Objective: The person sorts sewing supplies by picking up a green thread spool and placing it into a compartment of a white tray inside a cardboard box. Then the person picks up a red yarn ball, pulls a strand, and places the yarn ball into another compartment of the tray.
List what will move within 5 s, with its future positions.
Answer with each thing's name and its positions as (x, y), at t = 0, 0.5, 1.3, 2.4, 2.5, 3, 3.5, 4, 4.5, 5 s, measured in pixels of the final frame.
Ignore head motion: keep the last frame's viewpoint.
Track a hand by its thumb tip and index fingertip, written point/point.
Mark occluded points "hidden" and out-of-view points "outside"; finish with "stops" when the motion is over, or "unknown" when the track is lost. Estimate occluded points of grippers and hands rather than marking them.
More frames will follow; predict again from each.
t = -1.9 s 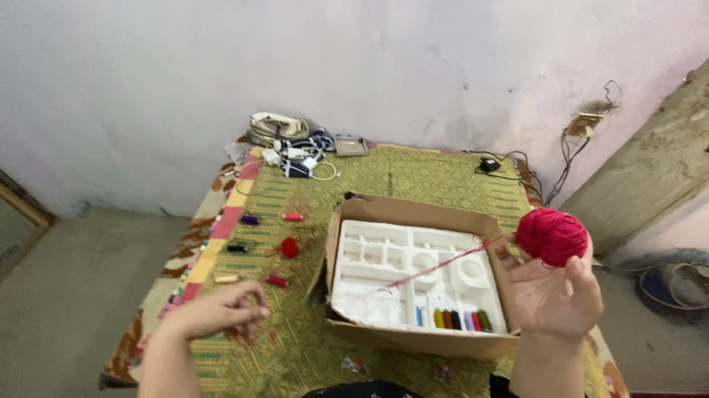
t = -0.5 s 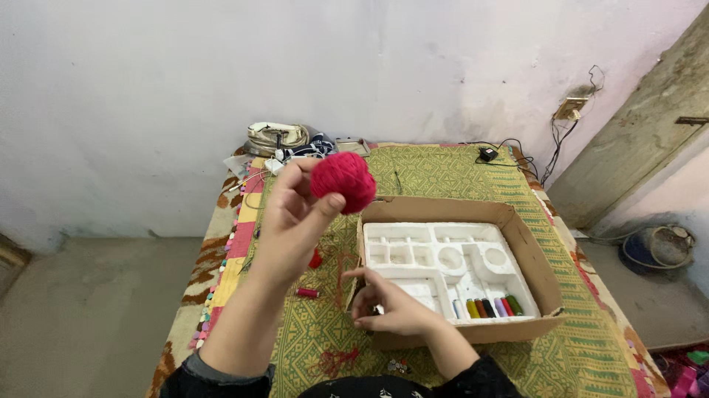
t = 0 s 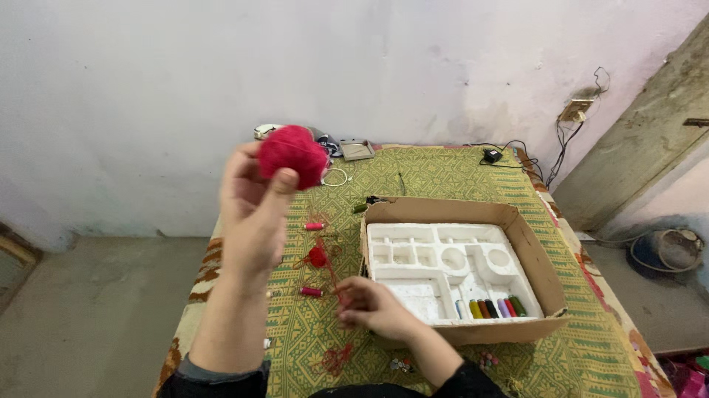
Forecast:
red yarn ball: (294, 157) (111, 167) (166, 151) (179, 165) (229, 168) (351, 212) (358, 229) (373, 235) (376, 236) (372, 226)
left hand: (291, 170)/(278, 148) (128, 165)/(82, 167) (179, 165)/(135, 151) (196, 172)/(155, 164) (241, 180)/(207, 163) (353, 228)/(339, 197) (347, 226)/(357, 219) (376, 242)/(370, 222) (373, 240)/(371, 226) (362, 231)/(363, 218)
right hand: (339, 318)/(331, 290) (466, 298)/(468, 286) (356, 328)/(342, 287) (502, 305)/(521, 290) (478, 284)/(496, 264) (360, 298)/(363, 259) (442, 295)/(441, 287) (515, 308)/(512, 302) (521, 306)/(520, 298) (369, 361)/(362, 340)

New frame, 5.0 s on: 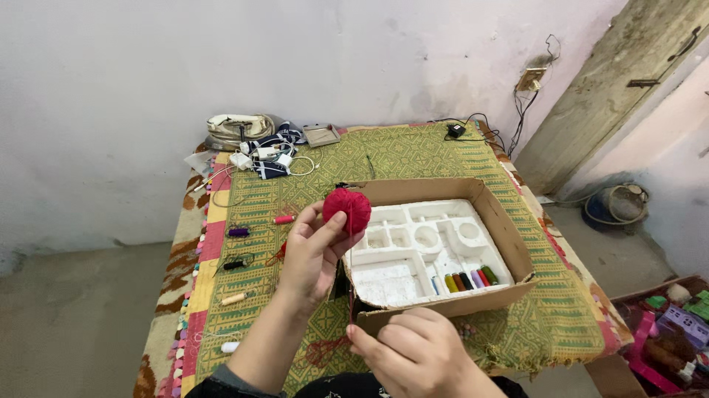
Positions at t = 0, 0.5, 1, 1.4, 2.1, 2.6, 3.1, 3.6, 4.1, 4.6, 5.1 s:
red yarn ball: (347, 211) (322, 206) (281, 214) (274, 270) (339, 251) (376, 211) (422, 241) (414, 244) (398, 192) (427, 235) (406, 228)
left hand: (338, 217)/(337, 203) (312, 213)/(314, 203) (265, 221)/(277, 209) (256, 281)/(266, 252) (334, 268)/(337, 223) (373, 230)/(362, 186) (411, 254)/(411, 210) (416, 266)/(408, 220) (395, 209)/(377, 168) (421, 256)/(413, 204) (413, 250)/(400, 201)
right hand: (358, 348)/(349, 329) (349, 332)/(341, 321) (322, 329)/(321, 324) (341, 256)/(338, 251) (352, 216)/(356, 204) (389, 272)/(393, 259) (422, 231)/(415, 219) (439, 194)/(446, 184) (426, 265)/(419, 251) (417, 231)/(412, 217) (428, 198)/(432, 190)

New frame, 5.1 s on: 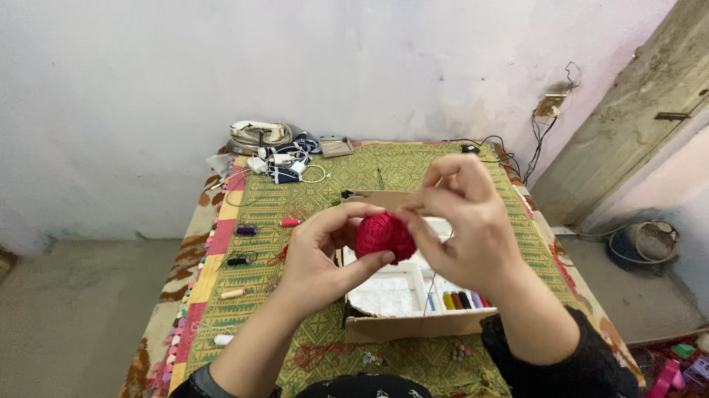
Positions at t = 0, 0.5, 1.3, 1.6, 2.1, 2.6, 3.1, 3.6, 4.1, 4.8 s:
red yarn ball: (384, 239) (331, 194) (303, 240) (281, 218) (272, 234) (287, 248) (261, 208) (271, 247) (275, 246) (254, 233)
left hand: (389, 261)/(381, 212) (328, 211)/(314, 170) (300, 260)/(297, 213) (280, 238)/(269, 194) (259, 250)/(259, 204) (283, 269)/(279, 221) (259, 228)/(245, 186) (261, 267)/(260, 216) (275, 268)/(267, 221) (242, 253)/(238, 205)
right hand: (406, 212)/(410, 204) (352, 262)/(348, 247) (326, 187)/(328, 182) (296, 245)/(303, 237) (287, 265)/(281, 252) (324, 183)/(310, 181) (280, 278)/(263, 262) (286, 253)/(284, 237) (303, 202)/(299, 199) (276, 286)/(268, 274)

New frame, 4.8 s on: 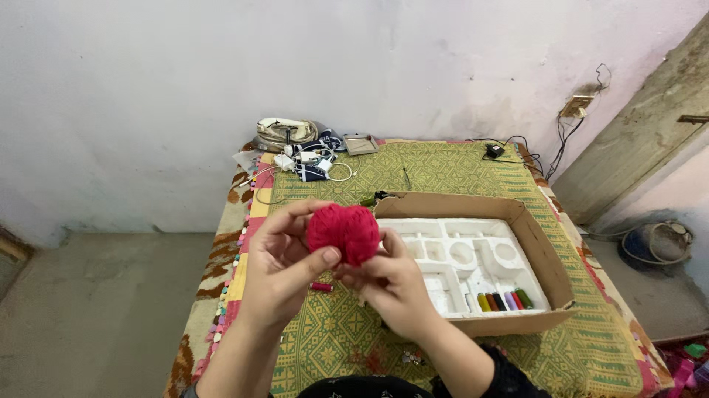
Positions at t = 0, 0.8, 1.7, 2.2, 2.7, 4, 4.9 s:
red yarn ball: (343, 233) (359, 234) (409, 304) (434, 251) (453, 264) (390, 238) (356, 266)
left hand: (334, 253)/(326, 204) (363, 253)/(347, 213) (408, 324)/(408, 275) (438, 270)/(424, 230) (449, 282)/(434, 235) (385, 255)/(371, 213) (367, 282)/(352, 243)
right hand: (350, 284)/(344, 272) (393, 234)/(396, 228) (419, 263)/(426, 258) (462, 287)/(468, 276) (462, 308)/(460, 291) (407, 299)/(407, 291) (394, 282)/(394, 277)

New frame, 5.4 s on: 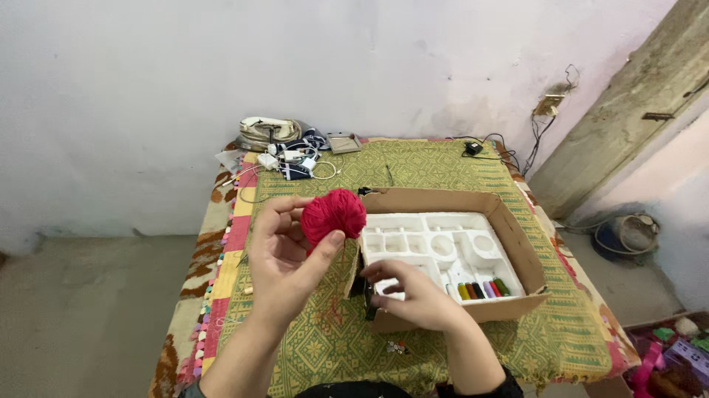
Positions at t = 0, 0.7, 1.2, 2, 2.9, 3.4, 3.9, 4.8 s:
red yarn ball: (333, 219) (201, 178) (121, 185) (295, 206) (114, 186) (321, 222) (343, 247) (359, 236)
left hand: (338, 235)/(310, 199) (207, 188)/(167, 177) (123, 192)/(80, 190) (291, 224)/(267, 191) (114, 202)/(72, 197) (316, 240)/(292, 200) (333, 266)/(324, 219) (363, 259)/(346, 215)
right hand: (376, 302)/(365, 276) (423, 291)/(415, 265) (584, 301)/(600, 293) (331, 316)/(318, 279) (477, 307)/(472, 279) (335, 305)/(346, 239) (359, 270)/(355, 265) (379, 288)/(380, 274)

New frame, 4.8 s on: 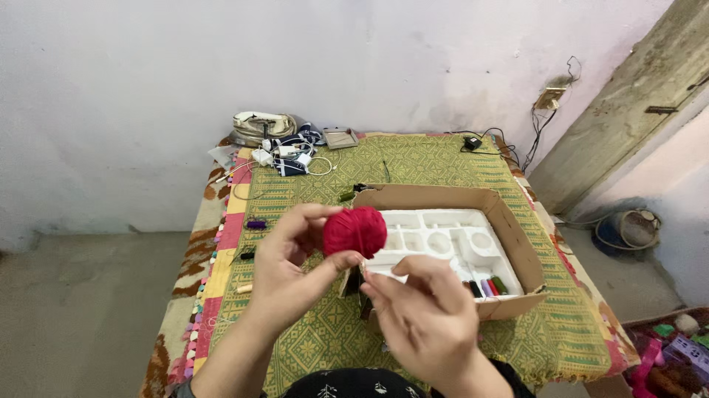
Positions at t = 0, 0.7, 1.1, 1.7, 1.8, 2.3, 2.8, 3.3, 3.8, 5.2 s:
red yarn ball: (354, 233) (379, 278) (325, 244) (220, 272) (229, 299) (265, 308) (256, 262) (347, 307) (397, 263) (416, 270)
left hand: (358, 257)/(341, 212) (378, 300)/(374, 249) (334, 265)/(315, 225) (202, 290)/(203, 238) (211, 317)/(215, 260) (261, 339)/(256, 286) (248, 287)/(234, 240) (336, 334)/(338, 277) (399, 290)/(386, 247) (420, 291)/(410, 249)
right hand: (374, 286)/(375, 272) (389, 232)/(387, 225) (348, 254)/(347, 246) (261, 314)/(257, 307) (274, 296)/(270, 289) (300, 285)/(292, 281) (270, 352)/(266, 342) (367, 259)/(363, 251) (425, 277)/(427, 270) (457, 251)/(464, 244)

